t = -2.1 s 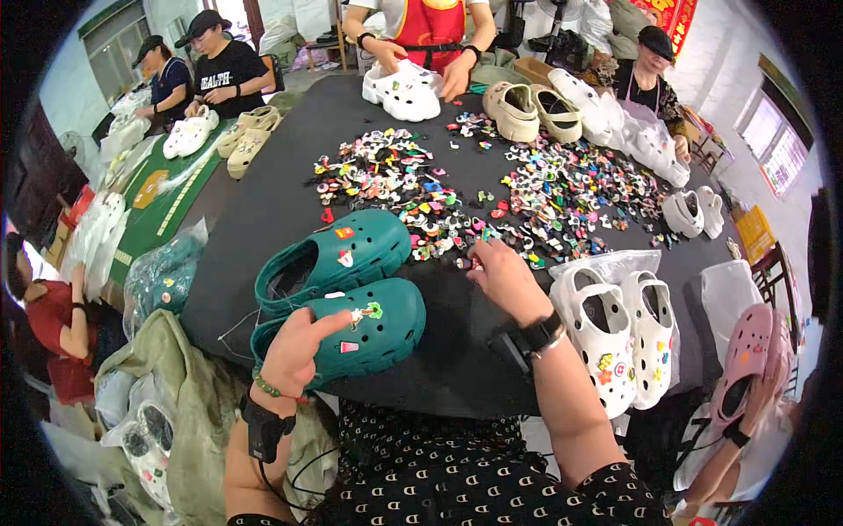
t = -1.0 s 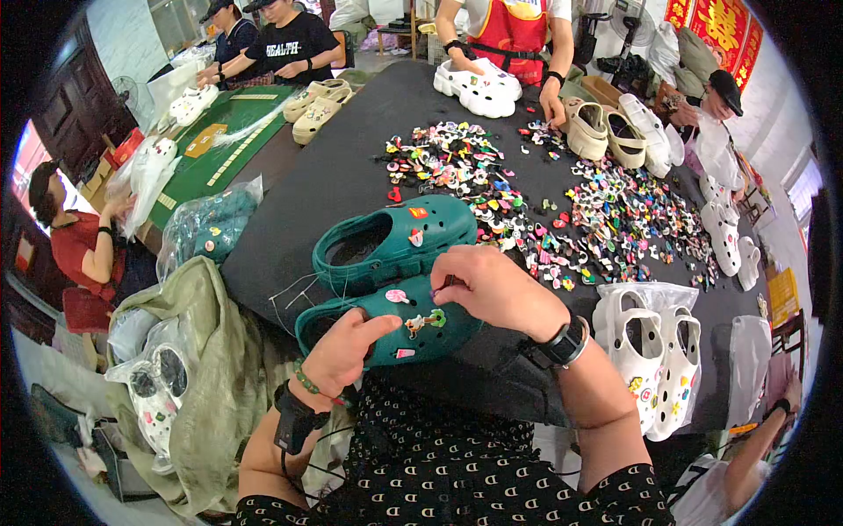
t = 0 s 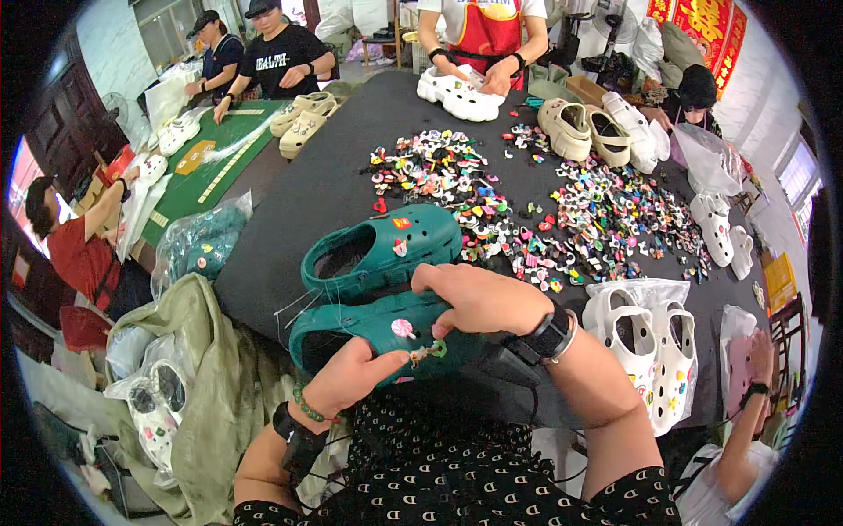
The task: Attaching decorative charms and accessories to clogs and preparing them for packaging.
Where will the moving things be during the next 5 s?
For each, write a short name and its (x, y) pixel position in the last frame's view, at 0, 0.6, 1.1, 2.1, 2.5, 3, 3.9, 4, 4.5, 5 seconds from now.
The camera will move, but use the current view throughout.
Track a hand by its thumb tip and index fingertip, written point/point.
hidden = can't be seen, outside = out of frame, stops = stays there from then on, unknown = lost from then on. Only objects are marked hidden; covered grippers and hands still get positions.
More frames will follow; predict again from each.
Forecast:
teal clog with giraffe and palm charms: (389, 335) (375, 335) (380, 341) (380, 341) (380, 341) (380, 341) (380, 341) (380, 341) (380, 341) (366, 338)
teal clog with fries charm: (385, 250) (385, 250) (394, 246) (396, 242) (400, 237) (403, 236) (398, 233) (402, 234) (394, 251) (361, 260)
left hand: (408, 349)/(418, 325) (363, 304)/(326, 322) (363, 239)/(339, 245) (397, 259)/(399, 241) (405, 264)/(411, 241) (408, 274)/(418, 248) (403, 275)/(409, 246) (410, 274)/(415, 248) (387, 250)/(368, 251) (325, 295)/(312, 264)
right hand: (437, 327)/(424, 287) (455, 308)/(459, 293) (480, 275)/(490, 254) (446, 249)/(447, 236) (451, 244)/(452, 216) (448, 263)/(443, 202) (452, 262)/(441, 210) (451, 260)/(446, 210) (456, 257)/(465, 221) (488, 342)/(492, 315)

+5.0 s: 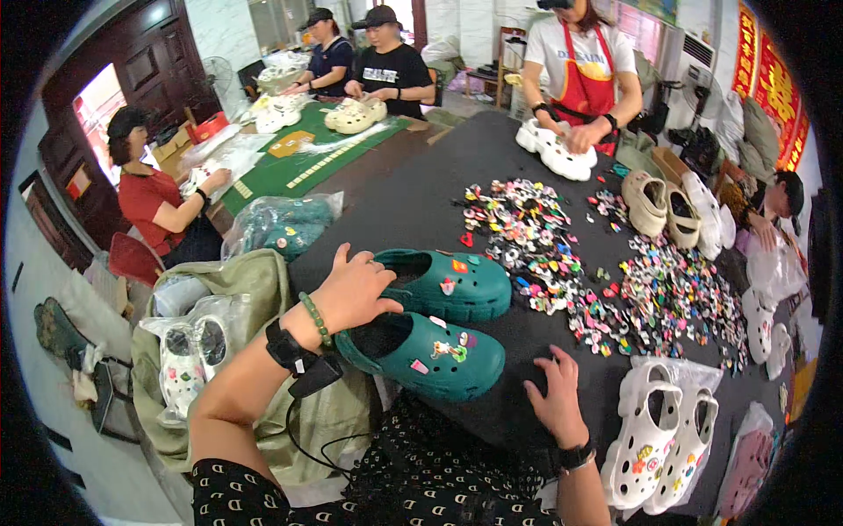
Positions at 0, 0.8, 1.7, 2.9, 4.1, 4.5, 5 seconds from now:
teal clog with giraffe and palm charms: (424, 354) (424, 339) (269, 192) stops
teal clog with fries charm: (435, 284) (429, 278) (323, 158) stops
teal clog with flip-flop and letter charms: (277, 237) (277, 237) (275, 238) (333, 223) (451, 339) (450, 345) (430, 349)
teal clog with orange and blue charms: (292, 214) (292, 214) (298, 214) (327, 164) (433, 273) stops
clear plastic shoe bag: (282, 225) (282, 225) (281, 222) (320, 195) (429, 305) (431, 310) (455, 318)
small purple charm: (469, 339) (471, 313) hidden hidden hidden hidden hidden
left hand: (396, 306)/(391, 275) (385, 313)/(384, 300) (305, 224)/(294, 205) (373, 216)/(339, 194) (349, 315)/(370, 293) (406, 331)/(405, 282) (384, 320)/(390, 302)
right hand: (529, 387)/(540, 363) (531, 392)/(539, 369) (535, 387)/(542, 372) (542, 382)/(548, 368) (523, 379)/(522, 375) (519, 365)/(524, 366) (568, 365)/(576, 366)

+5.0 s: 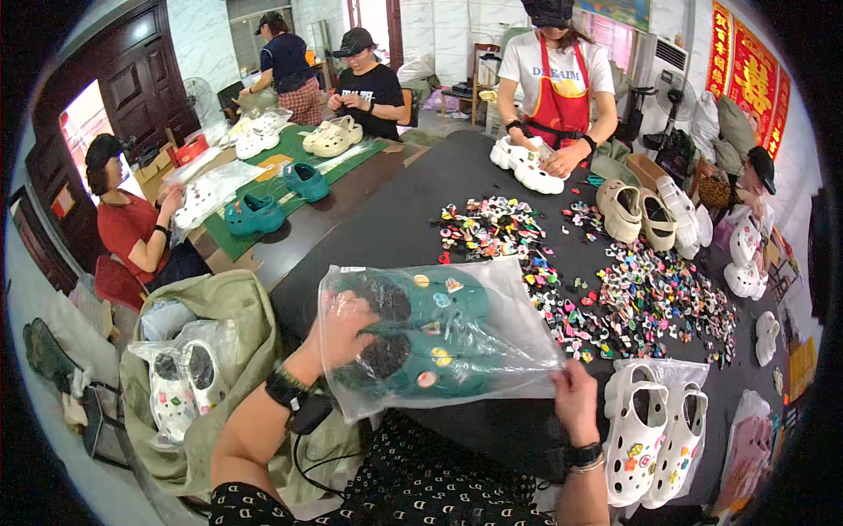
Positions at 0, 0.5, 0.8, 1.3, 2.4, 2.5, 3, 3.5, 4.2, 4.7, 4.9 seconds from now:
teal clog with flip-flop and letter charms: (415, 366) (434, 423) (428, 402) (461, 387) (493, 386) (493, 386) (476, 402) (476, 402) (489, 390) (488, 392) (495, 393)
teal clog with orange and blue charms: (411, 297) (450, 347) (434, 323) (454, 298) (471, 326) (470, 325) (479, 320) stops
clear plastic shoe bag: (437, 334) (447, 358) (485, 366) (480, 341) (582, 252) (578, 257) (494, 269) (450, 316) (306, 253) (354, 265) (352, 241)
left hand: (368, 340)/(374, 322) (374, 367)/(388, 357) (368, 357)/(379, 340) (395, 349)/(402, 323) (455, 370)/(451, 351) (456, 371)/(454, 347) (466, 358)/(446, 298) (457, 376)/(458, 341) (313, 296)/(315, 284) (314, 303)/(316, 281) (318, 279)/(316, 260)
right hand: (552, 373)/(561, 373) (543, 377)/(577, 319) (615, 352)/(611, 354) (514, 426)/(546, 353) (644, 363)/(668, 340) (635, 367)/(661, 338) (545, 386)/(566, 345) (497, 423)/(479, 403) (518, 399)/(539, 367) (547, 410)/(570, 379) (558, 405)/(579, 375)

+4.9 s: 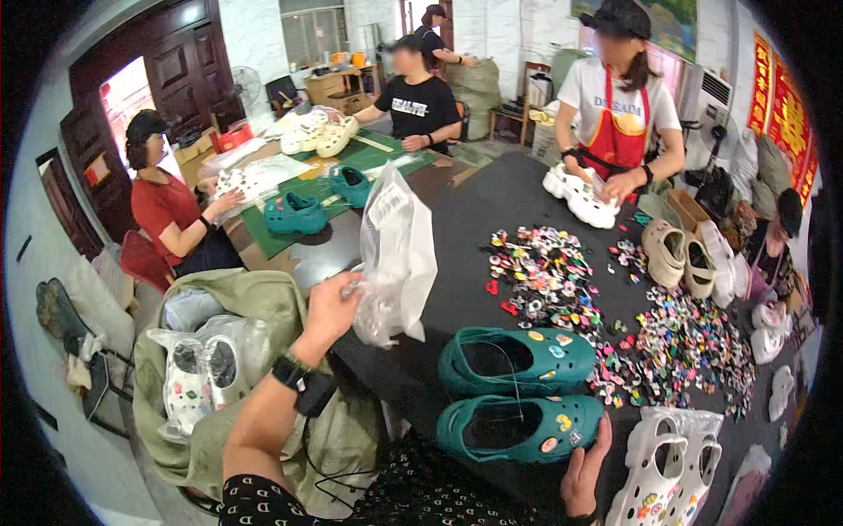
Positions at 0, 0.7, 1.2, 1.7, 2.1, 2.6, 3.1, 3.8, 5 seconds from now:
teal clog with flip-flop and letter charms: (522, 429) (522, 430) (534, 425) (511, 427) (502, 413) stops
teal clog with orange and blue charms: (518, 362) (518, 362) (518, 362) (518, 362) (518, 362) (518, 362) (511, 344) (508, 342) (515, 345)
clear plastic shoe bag: (393, 256) (306, 165) (247, 188) (247, 188) (247, 188) (247, 188) (247, 188) (247, 188) hidden
left hand: (357, 296)/(357, 276) (323, 213)/(309, 202) (494, 437)/(505, 416) (526, 413)/(522, 414) (519, 411)/(524, 401) (506, 391)/(472, 402) (544, 339)/(518, 344) (541, 344)/(526, 347) (522, 342)/(493, 353)
right hand: (581, 447)/(605, 419) (580, 449)/(604, 422) (567, 449)/(597, 418) (540, 460)/(580, 424) (532, 460)/(568, 424) (577, 373)/(588, 353) (559, 348)/(554, 328) (557, 327)/(559, 325) (604, 373)/(611, 369)

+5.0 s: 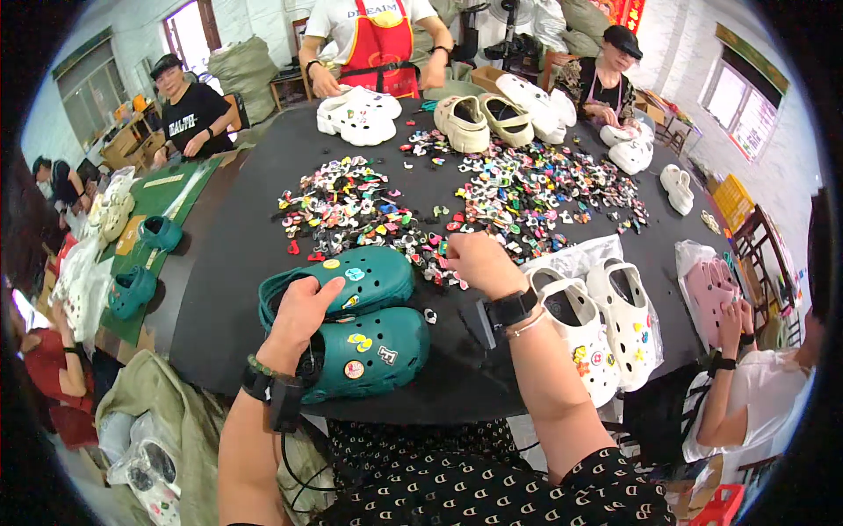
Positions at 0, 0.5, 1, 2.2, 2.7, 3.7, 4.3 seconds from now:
left hand: (341, 280)/(324, 305) (330, 279)/(307, 303) (310, 307)/(298, 314) (226, 353)/(216, 345) (213, 347)/(219, 337) (310, 344)/(326, 319) (229, 307)/(228, 318)
right hand: (450, 262)/(456, 255) (429, 314)/(425, 299) (442, 320)/(443, 304) (474, 356)/(468, 329) stops

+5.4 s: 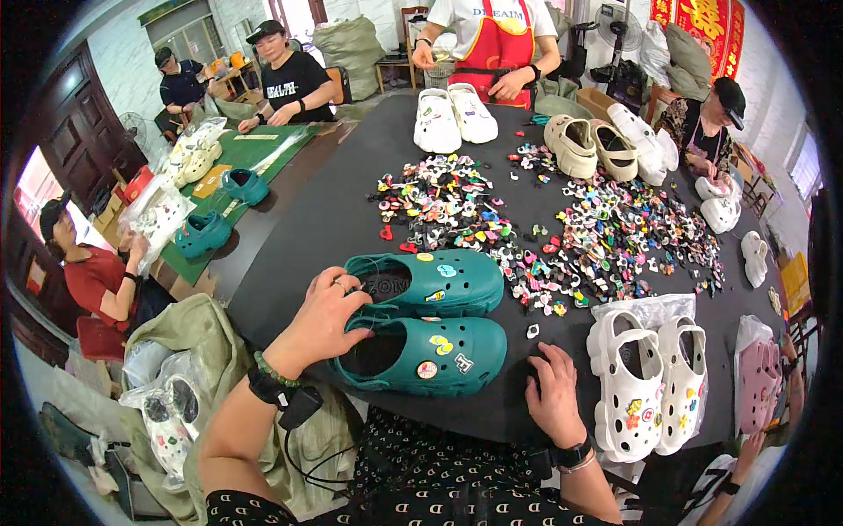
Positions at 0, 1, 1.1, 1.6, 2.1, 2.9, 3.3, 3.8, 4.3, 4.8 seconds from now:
teal clog with flip-flop and letter charms: (421, 355) (422, 355) (417, 350) (325, 262) (199, 228) hidden hidden hidden hidden hidden
teal clog with orange and blue charms: (424, 284) (410, 279) (397, 275) (291, 213) (217, 194) hidden hidden hidden hidden hidden
left hand: (369, 339)/(368, 300) (359, 342)/(357, 332) (351, 341)/(348, 330) (283, 278)/(269, 272) (180, 235)/(183, 234) (244, 211)/(249, 206) (372, 216)/(378, 201) (537, 338)/(548, 330) (586, 388)/(597, 383) (595, 389)/(606, 382)
right hand: (534, 383)/(535, 361) (533, 382)/(534, 360) (531, 380)/(532, 357) (544, 388)/(545, 366) (528, 385)/(530, 363) (519, 381)/(522, 359) (514, 379)/(520, 356) (510, 377)/(520, 354) (515, 381)/(521, 358) (517, 388)/(528, 364)

